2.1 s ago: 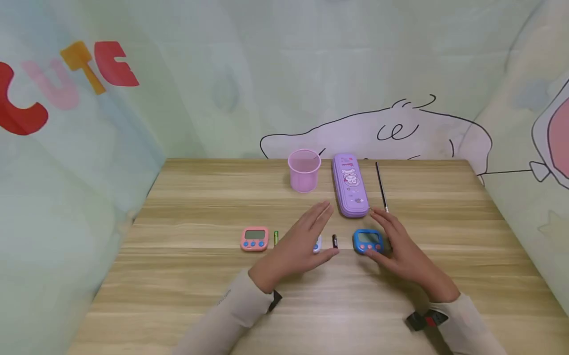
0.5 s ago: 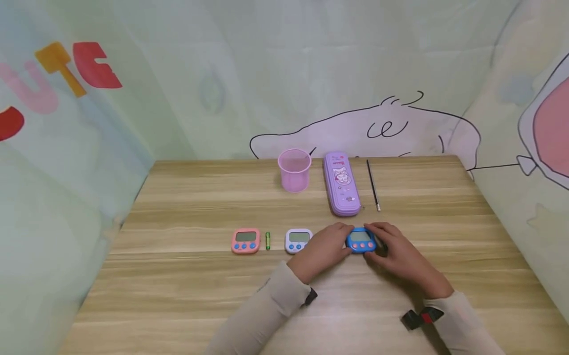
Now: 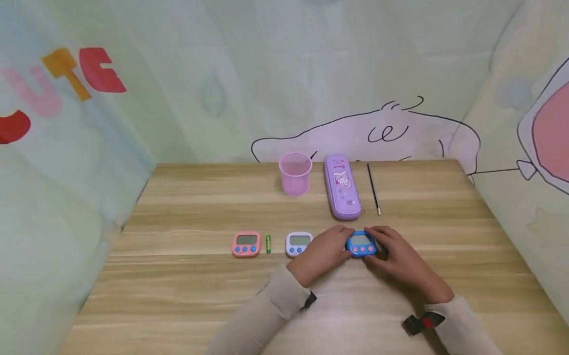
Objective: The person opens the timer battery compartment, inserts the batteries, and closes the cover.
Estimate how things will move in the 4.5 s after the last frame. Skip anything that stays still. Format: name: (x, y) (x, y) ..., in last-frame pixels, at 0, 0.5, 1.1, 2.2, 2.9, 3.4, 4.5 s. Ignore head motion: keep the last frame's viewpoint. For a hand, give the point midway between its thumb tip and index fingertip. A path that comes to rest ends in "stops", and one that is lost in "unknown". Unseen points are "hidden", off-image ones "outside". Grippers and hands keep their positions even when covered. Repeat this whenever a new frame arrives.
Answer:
blue digital timer: (361, 244) (357, 240) (342, 236) (322, 234) (325, 247) (325, 251) (321, 259)
left hand: (341, 239) (338, 236) (322, 233) (308, 227) (313, 233) (310, 237) (304, 247)
right hand: (353, 241) (350, 238) (337, 235) (319, 236) (318, 244) (318, 246) (317, 249)

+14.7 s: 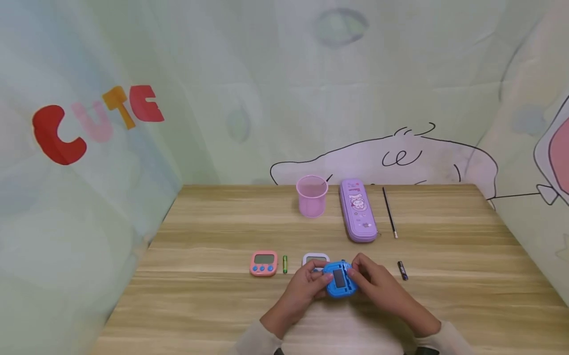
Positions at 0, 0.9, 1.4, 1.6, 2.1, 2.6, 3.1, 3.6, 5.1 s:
blue battery cover: (350, 278) (354, 278) (355, 278) (354, 278) (354, 277) (360, 270) (357, 274) (358, 283) (359, 286)
right hand: (338, 269) (344, 272) (344, 272) (343, 272) (343, 270) (351, 264) (346, 270) (347, 277) (353, 282)

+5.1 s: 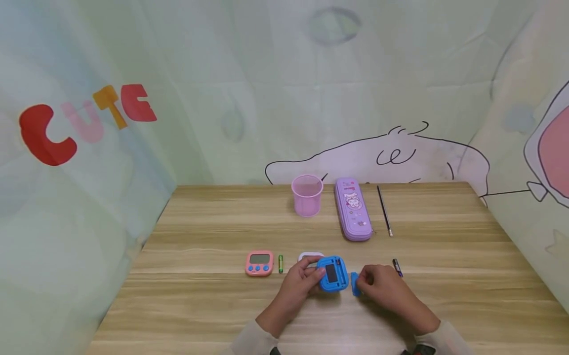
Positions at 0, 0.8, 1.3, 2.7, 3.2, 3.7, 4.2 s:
black battery: (397, 267) (397, 267) (397, 267) (398, 267) (396, 265) (387, 267) (366, 263)
right hand: (348, 281) (347, 279) (362, 265) (384, 267) (382, 265) (373, 265) (354, 262)

